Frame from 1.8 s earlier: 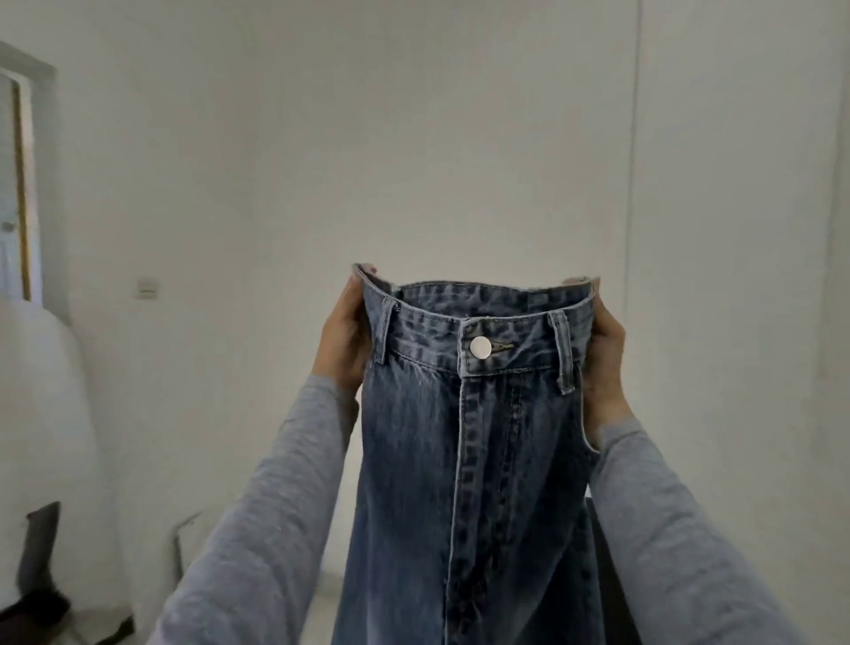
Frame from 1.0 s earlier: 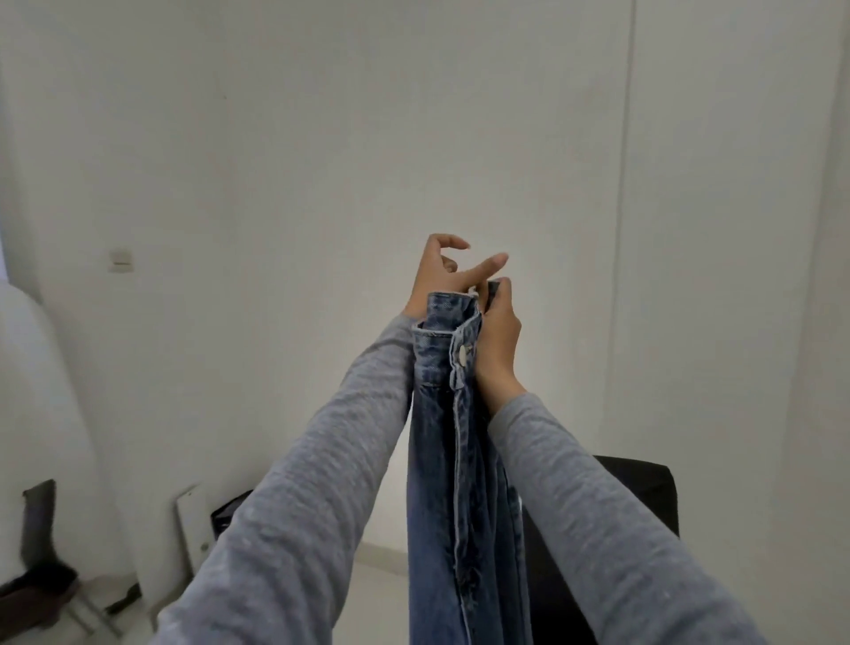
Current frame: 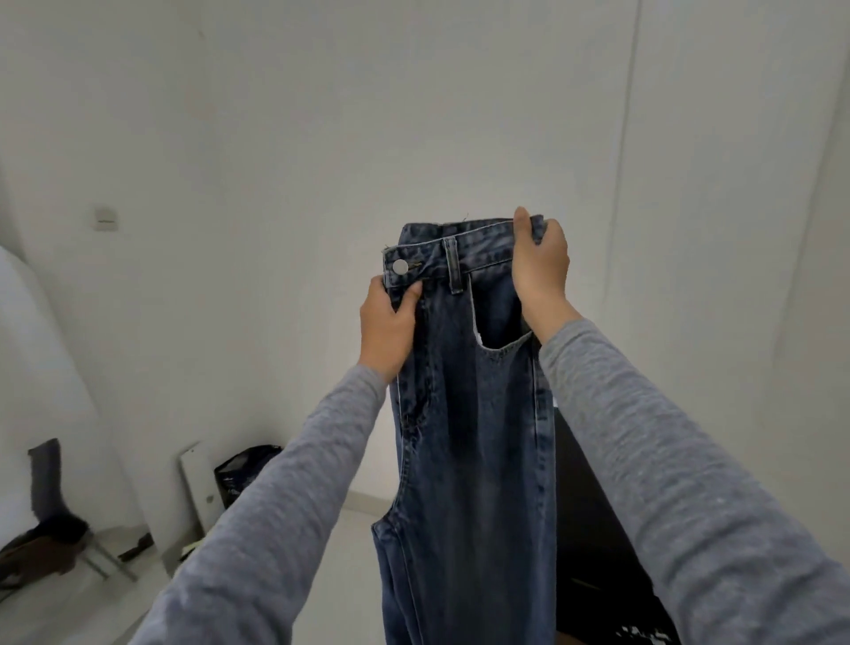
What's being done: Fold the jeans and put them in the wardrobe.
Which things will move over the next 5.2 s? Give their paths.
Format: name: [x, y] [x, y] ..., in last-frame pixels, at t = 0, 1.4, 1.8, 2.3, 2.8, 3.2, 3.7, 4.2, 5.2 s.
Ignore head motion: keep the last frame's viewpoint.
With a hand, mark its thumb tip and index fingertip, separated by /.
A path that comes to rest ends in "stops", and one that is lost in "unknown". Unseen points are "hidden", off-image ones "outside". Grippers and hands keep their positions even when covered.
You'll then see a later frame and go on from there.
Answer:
blue jeans: [471, 446] [498, 454] [526, 526] [543, 545] [577, 549] [608, 539] [589, 545] [552, 538] [637, 543]
left hand: [416, 281]/[406, 276] [452, 300]/[466, 304] [487, 428]/[496, 453] [519, 372]/[522, 386] [455, 440]/[473, 472] [521, 492]/[537, 497] [522, 389]/[531, 402] [488, 392]/[494, 391] [572, 413]/[574, 418]
right hand: [520, 206]/[521, 235] [558, 335]/[567, 338] [583, 343]/[586, 347] [624, 419]/[616, 423] [604, 382]/[605, 390] [658, 388]/[659, 392] [707, 400]/[697, 391] [640, 441]/[626, 436] [733, 427]/[749, 417]

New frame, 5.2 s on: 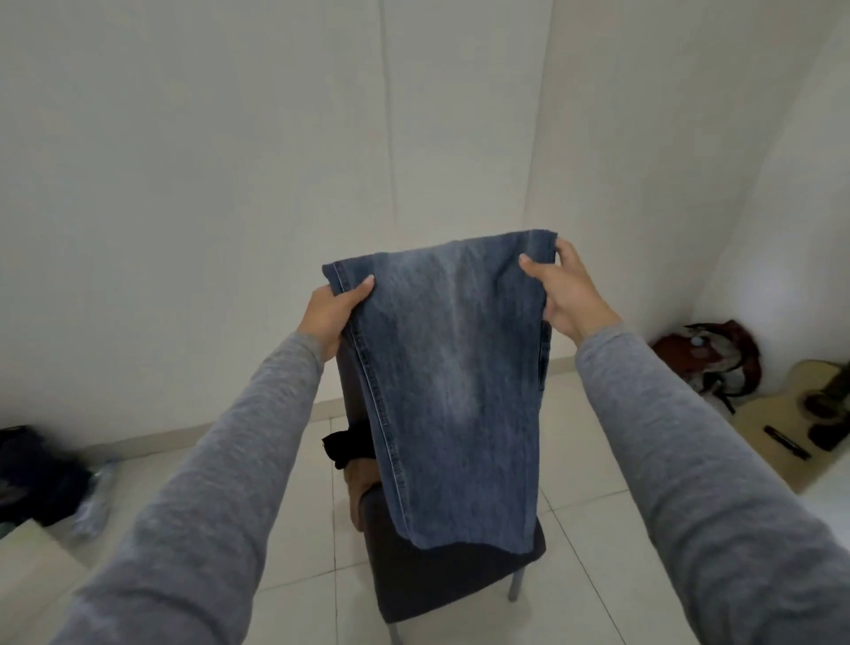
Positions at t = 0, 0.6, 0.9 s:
blue jeans: [452, 386] [476, 352] [498, 314]
left hand: [374, 280]/[377, 285] [428, 266]/[431, 267] [454, 247]/[458, 247]
right hand: [515, 256]/[526, 243] [553, 275]/[555, 276] [571, 259]/[577, 263]

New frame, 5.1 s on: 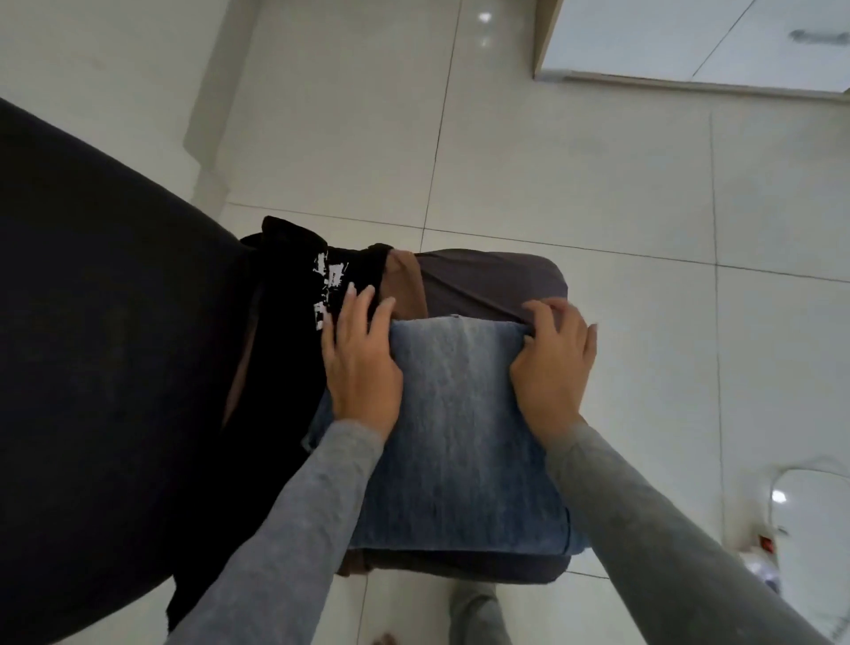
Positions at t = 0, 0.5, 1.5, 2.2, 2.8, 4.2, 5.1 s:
blue jeans: [456, 436] [450, 439] [450, 439] [450, 439] [453, 443] [464, 451] hidden
left hand: [378, 342]/[385, 301] [445, 401]/[431, 351] [404, 429]/[356, 387] [379, 499]/[351, 455] [362, 531]/[365, 525] [375, 444]/[362, 411] unknown
right hand: [538, 347]/[529, 312] [471, 390]/[482, 345] [505, 442]/[526, 396] [519, 499]/[542, 456] [552, 547]/[544, 536] [550, 428]/[557, 416] unknown

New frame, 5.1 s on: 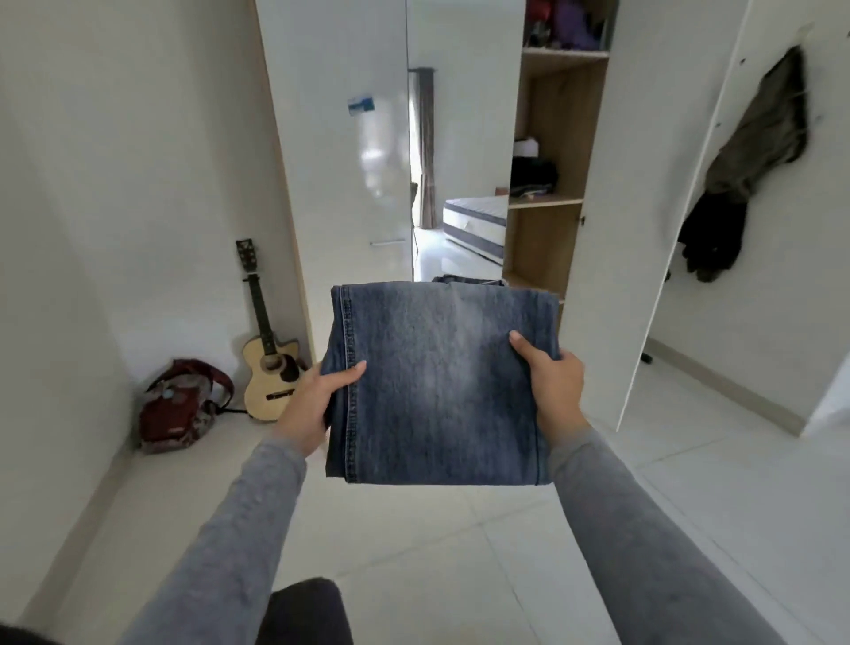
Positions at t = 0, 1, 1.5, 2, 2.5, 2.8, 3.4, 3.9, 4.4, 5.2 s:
blue jeans: [442, 383] [581, 226] [572, 210] [589, 209] [549, 248] [533, 270] [523, 284] [511, 282] [499, 279] [495, 275]
left hand: [368, 367]/[366, 354] [550, 204]/[550, 206] [549, 192]/[548, 197] [568, 199]/[565, 202] [528, 245]/[526, 252] [512, 271]/[506, 280] [519, 295]/[509, 296] [506, 287]/[495, 285] [492, 284]/[484, 279] [489, 280]/[480, 277]
right hand: [511, 333]/[522, 341] [626, 194]/[634, 201] [607, 186]/[617, 194] [613, 189]/[616, 194] [560, 239]/[564, 243] [541, 264]/[544, 270] [527, 292]/[524, 300] [512, 290]/[509, 291] [500, 282]/[497, 279] [497, 280]/[496, 282]

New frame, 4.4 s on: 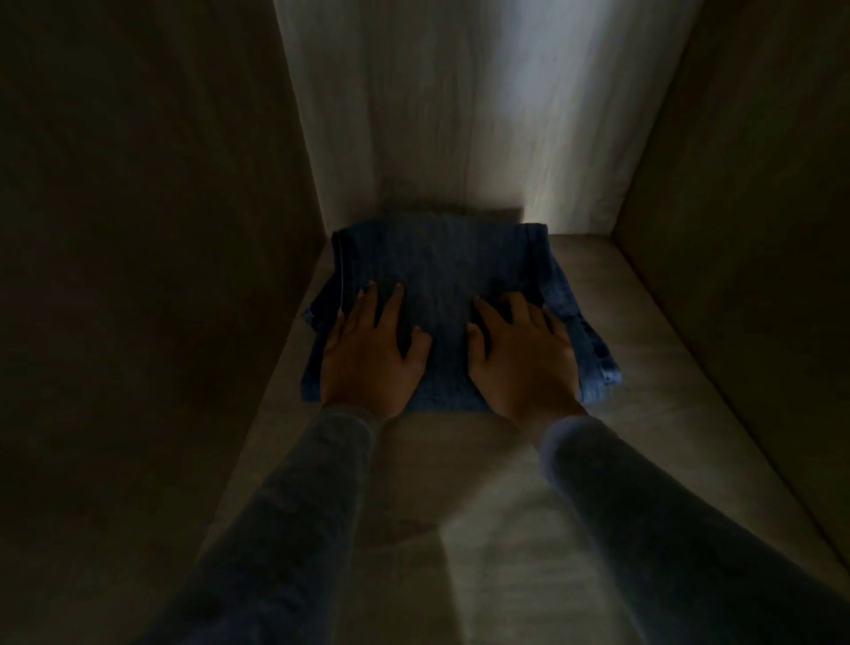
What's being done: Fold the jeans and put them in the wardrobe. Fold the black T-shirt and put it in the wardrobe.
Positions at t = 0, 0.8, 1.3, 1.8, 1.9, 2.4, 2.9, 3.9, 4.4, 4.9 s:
blue jeans: [449, 314] [441, 278] [439, 268] [439, 268] [439, 268] [439, 268] hidden hidden hidden hidden
left hand: [420, 321]/[396, 276] [419, 291]/[399, 257] [403, 440]/[386, 384] unknown
right hand: [473, 323]/[477, 290] [471, 293]/[481, 293] [471, 442]/[482, 386] unknown

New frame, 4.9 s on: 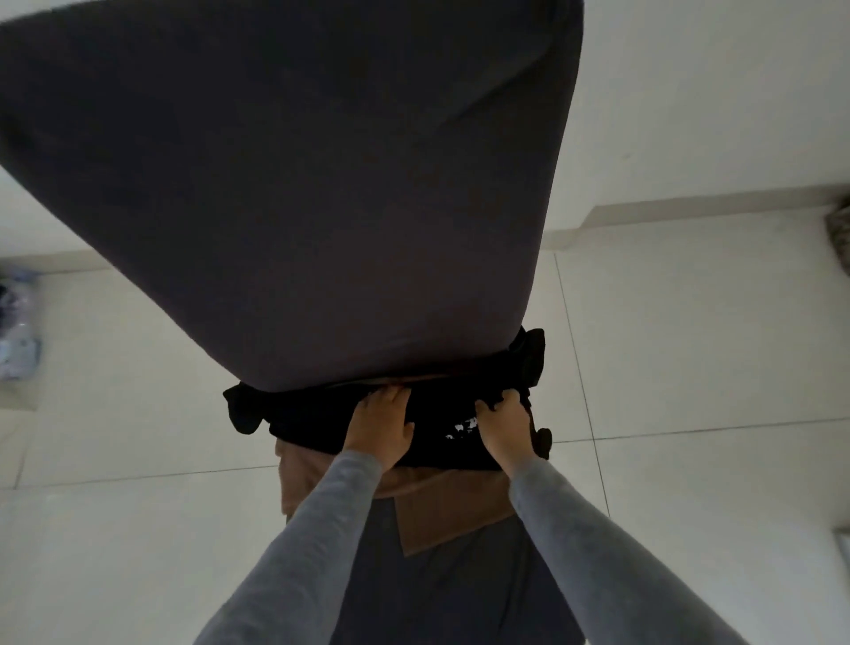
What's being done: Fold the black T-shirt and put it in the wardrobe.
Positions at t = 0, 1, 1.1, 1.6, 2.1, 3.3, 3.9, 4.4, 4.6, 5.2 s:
black printed T-shirt: [428, 419] [382, 448] [329, 518] hidden hidden hidden hidden hidden hidden hidden
left hand: [414, 414]/[410, 377] [368, 546]/[368, 522] [341, 636]/[355, 581] unknown
right hand: [482, 405]/[495, 400] [427, 405]/[410, 419] [365, 429]/[342, 446] unknown

